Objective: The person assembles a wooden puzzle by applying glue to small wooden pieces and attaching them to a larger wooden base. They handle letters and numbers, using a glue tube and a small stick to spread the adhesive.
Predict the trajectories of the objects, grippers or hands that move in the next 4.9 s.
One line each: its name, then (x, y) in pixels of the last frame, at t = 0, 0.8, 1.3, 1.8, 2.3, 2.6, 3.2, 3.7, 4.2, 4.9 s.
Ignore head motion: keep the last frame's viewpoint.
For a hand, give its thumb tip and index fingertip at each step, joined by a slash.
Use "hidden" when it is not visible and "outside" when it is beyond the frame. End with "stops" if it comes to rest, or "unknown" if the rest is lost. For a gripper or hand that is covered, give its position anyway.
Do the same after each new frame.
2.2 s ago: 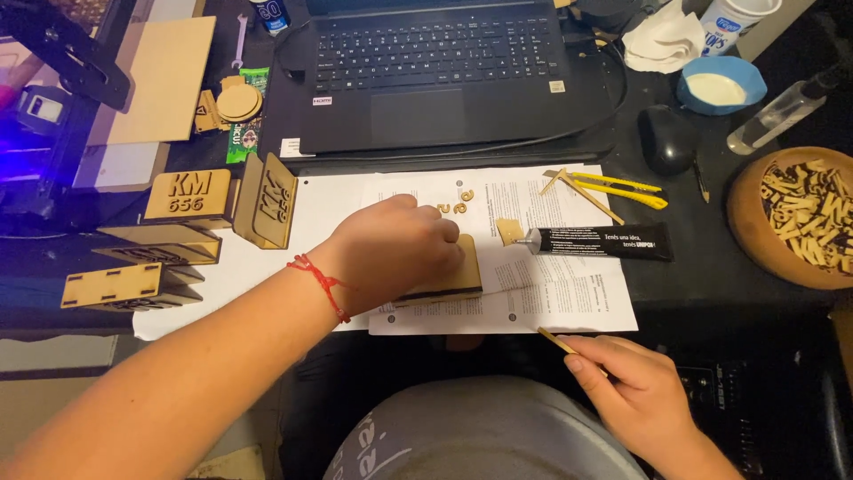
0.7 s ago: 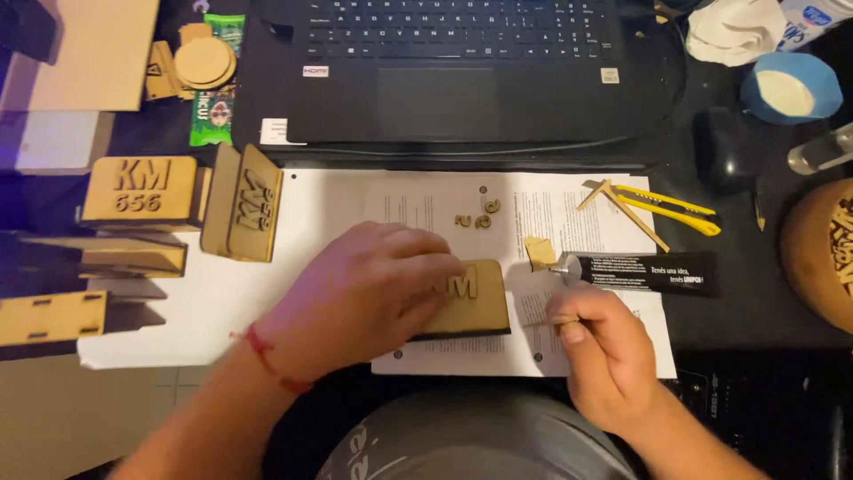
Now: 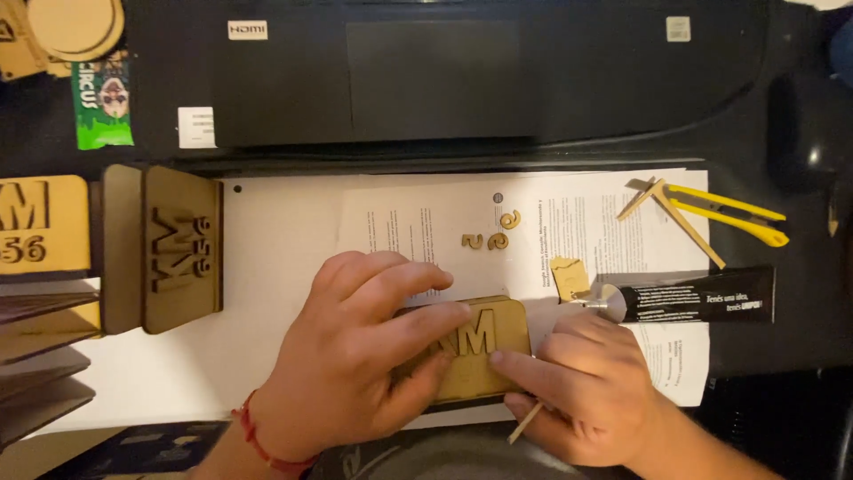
thin wooden glue stick: (526, 421) (523, 409) (526, 418) (527, 419) (550, 418) (543, 419) (530, 416) (536, 413) (547, 419) (545, 411)
wooden letter M: (477, 332) (472, 323) (475, 319) (478, 316) (479, 308) (481, 315) (485, 319) (485, 318) (477, 315) (475, 321)
left hand: (440, 347)/(464, 318) (444, 341)/(458, 310) (433, 348)/(461, 338) (442, 351)/(462, 336) (431, 352)/(464, 329) (468, 321)/(469, 297) (485, 317)/(470, 308) (486, 316)/(470, 307) (450, 288)/(468, 282) (473, 308)/(468, 302)
right hand: (508, 393)/(497, 357) (507, 377)/(497, 338) (512, 365)/(495, 342) (524, 367)/(496, 341) (532, 370)/(510, 345) (518, 375)/(500, 345) (520, 368)/(494, 337) (522, 369)/(497, 339) (525, 382)/(503, 356) (523, 370)/(502, 351)

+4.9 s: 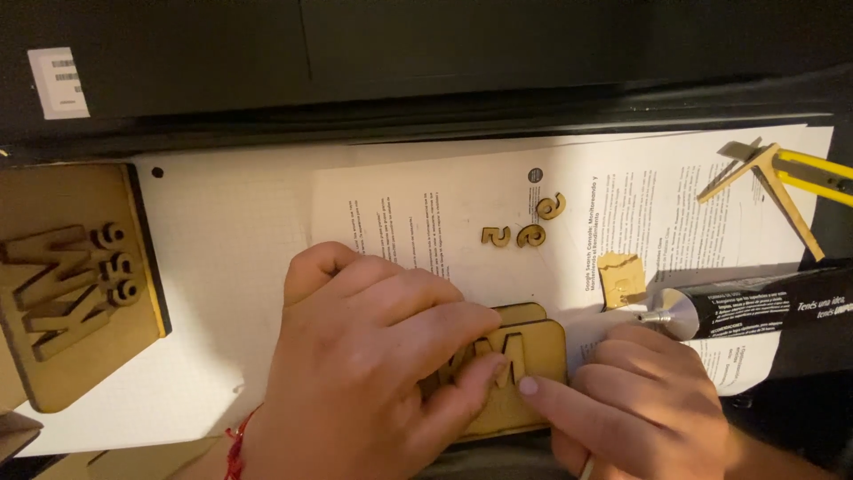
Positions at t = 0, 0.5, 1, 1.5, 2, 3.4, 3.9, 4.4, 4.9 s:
thin wooden glue stick: (586, 469) (580, 463) (583, 448) (587, 432) (575, 433) (639, 471) outside outside outside
small wooden number 6: (550, 207) (550, 207) (550, 207) (550, 207) (550, 207) (550, 207) (550, 207) (550, 207) (514, 232)
wooden letter M: (500, 361) (504, 359) (502, 355) (510, 348) (506, 350) (511, 377) stops
left hand: (497, 344)/(490, 334) (485, 342)/(486, 332) (500, 358)/(496, 314) (506, 341)/(484, 358) (502, 335)/(461, 370) (497, 402)/(488, 409) outside (503, 296)/(454, 309) (539, 279)/(580, 301)
right hand: (558, 409)/(529, 378) (548, 410)/(518, 371) (546, 395)/(515, 360) (524, 367)/(512, 347) (516, 359)/(518, 342) (589, 394)/(581, 372) outside outside outside

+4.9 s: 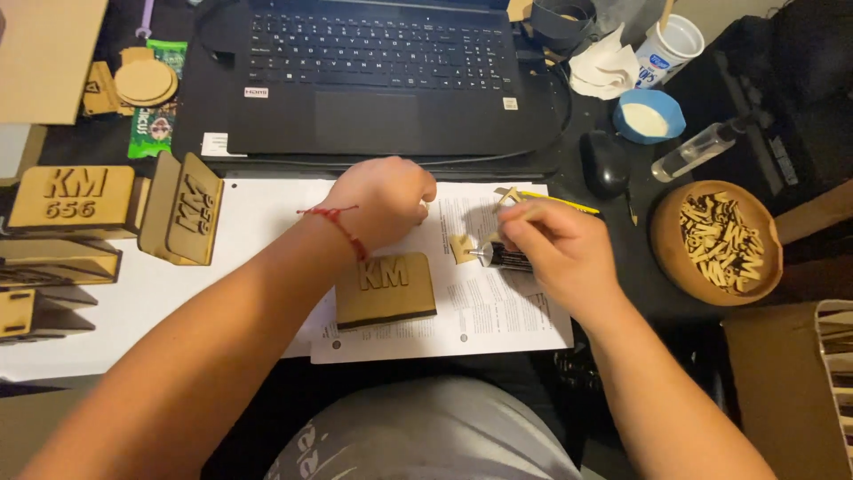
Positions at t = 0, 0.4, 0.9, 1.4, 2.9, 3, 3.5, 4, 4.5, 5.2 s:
thin wooden glue stick: (512, 199) (474, 211) (471, 218) (498, 202) (616, 409) (620, 410) (615, 404) (606, 393) (603, 400) (599, 393)
small wooden number 6: (396, 209) (375, 209) (346, 208) (324, 248) (497, 364) (503, 370) (509, 368) (514, 367) (508, 360) (508, 374)
left hand: (397, 210)/(403, 198) (400, 182)/(406, 188) (339, 216)/(347, 199) (315, 261)/(320, 243) (491, 443)/(509, 401) (498, 458)/(521, 408) (507, 459)/(526, 397) (513, 448)/(509, 395) (498, 444)/(502, 397) (489, 453)/(497, 375)
right hand: (510, 221)/(504, 232) (471, 217)/(472, 228) (466, 224)/(471, 235) (498, 194)/(502, 200) (632, 419)/(629, 393) (633, 421)/(633, 396) (625, 419)/(636, 396) (615, 407)/(633, 392) (605, 414)/(635, 401) (601, 398)/(626, 392)

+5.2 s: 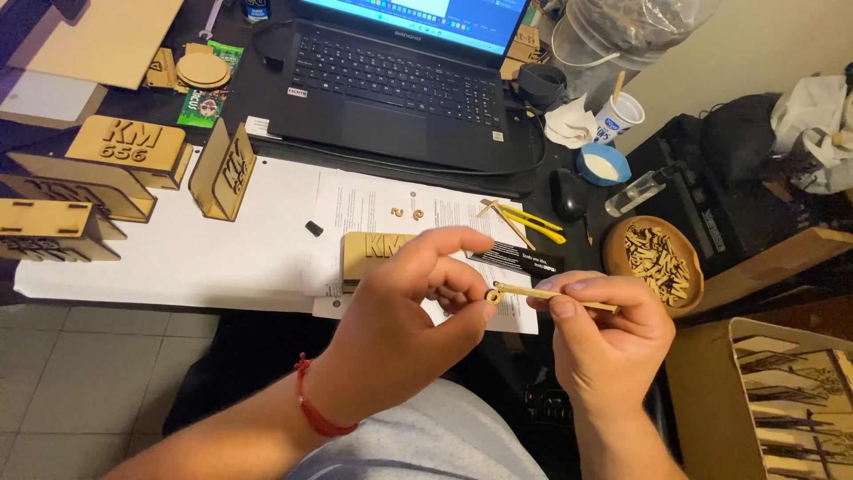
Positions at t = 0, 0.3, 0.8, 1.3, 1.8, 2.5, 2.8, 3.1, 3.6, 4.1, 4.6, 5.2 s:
thin wooden glue stick: (557, 297) (566, 300) (559, 286) (552, 289) (556, 294) (556, 292) (527, 289) (529, 291) (513, 281) (518, 276) (520, 285) (527, 263)
small wooden number 6: (492, 295) (488, 291) (492, 293) (488, 294) (488, 294) (481, 284) (482, 287) (484, 288) (484, 292) (484, 292) (480, 288) (477, 284)
left hand: (483, 308)/(493, 256) (480, 304)/(478, 229) (478, 307)/(487, 243) (472, 306)/(484, 238) (473, 306)/(482, 242) (476, 299)/(477, 278) (477, 301)/(485, 277) (481, 302)/(488, 276) (475, 305)/(485, 260) (470, 306)/(485, 260) (474, 300)/(481, 256) (469, 298)/(480, 268)
right hand: (558, 299)/(576, 297) (567, 300)/(585, 296) (561, 286)/(577, 283) (556, 283)/(569, 282) (559, 290)/(570, 291) (555, 304)/(577, 298) (540, 300)/(537, 289) (539, 297)/(537, 284) (523, 284)/(520, 277) (527, 282)/(526, 273) (533, 292)/(522, 279) (549, 283)/(532, 271)

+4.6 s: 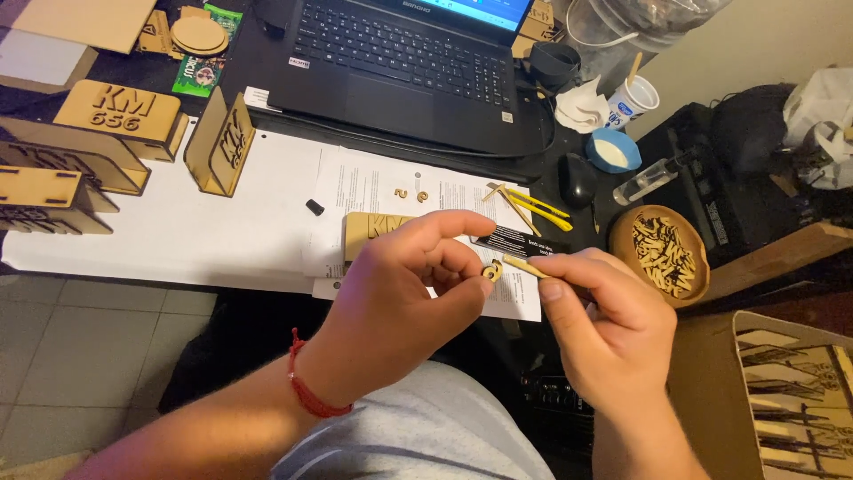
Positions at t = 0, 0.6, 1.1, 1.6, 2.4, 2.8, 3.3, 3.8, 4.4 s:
thin wooden glue stick: (533, 271) (541, 248) (534, 283) (527, 293) (540, 292) (525, 299) (532, 296) (538, 295) (524, 277)
left hand: (486, 285)/(494, 239) (479, 282)/(492, 251) (491, 285)/(496, 268) (494, 285)/(494, 265) (492, 295)/(494, 269) (488, 291)/(492, 270) (489, 293)/(491, 274) (489, 296)/(491, 275) (489, 297)/(495, 254)
right hand: (547, 278)/(534, 265) (563, 270)/(545, 256) (553, 290)/(536, 277) (546, 299)/(526, 291) (567, 298)/(544, 296) (547, 306)/(522, 299) (550, 305)/(532, 289) (554, 300)/(539, 288) (540, 284)/(529, 276)

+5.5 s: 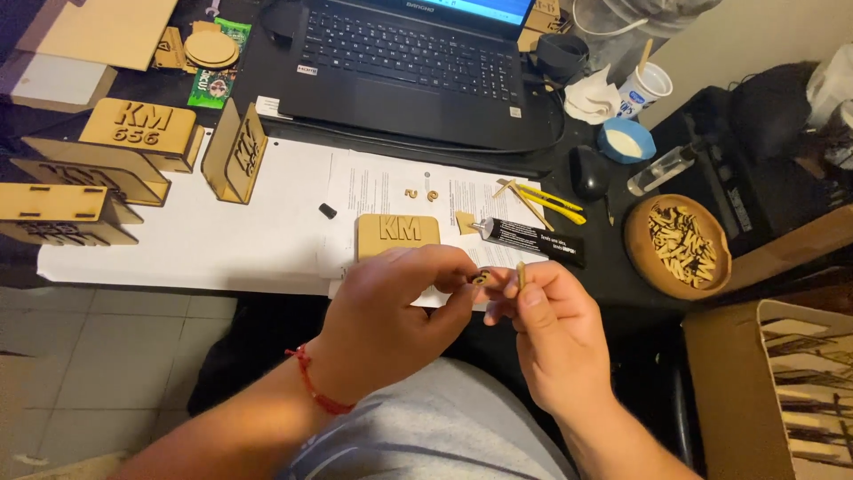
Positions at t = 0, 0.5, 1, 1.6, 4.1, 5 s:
thin wooden glue stick: (521, 277) (498, 272) (496, 270) (532, 263) hidden hidden
small wooden number 6: (480, 277) (475, 276) (410, 263) hidden hidden (388, 222)
left hand: (465, 285)/(469, 285) (470, 288)/(466, 266) (428, 272)/(419, 259) (362, 243)/(353, 251) (372, 212)/(382, 219) (385, 226)/(376, 218)
right hand: (530, 291)/(511, 295) (505, 284)/(488, 281) (569, 247)/(554, 252) (539, 268)/(534, 274) (543, 347)/(535, 351) (530, 310)/(527, 298)

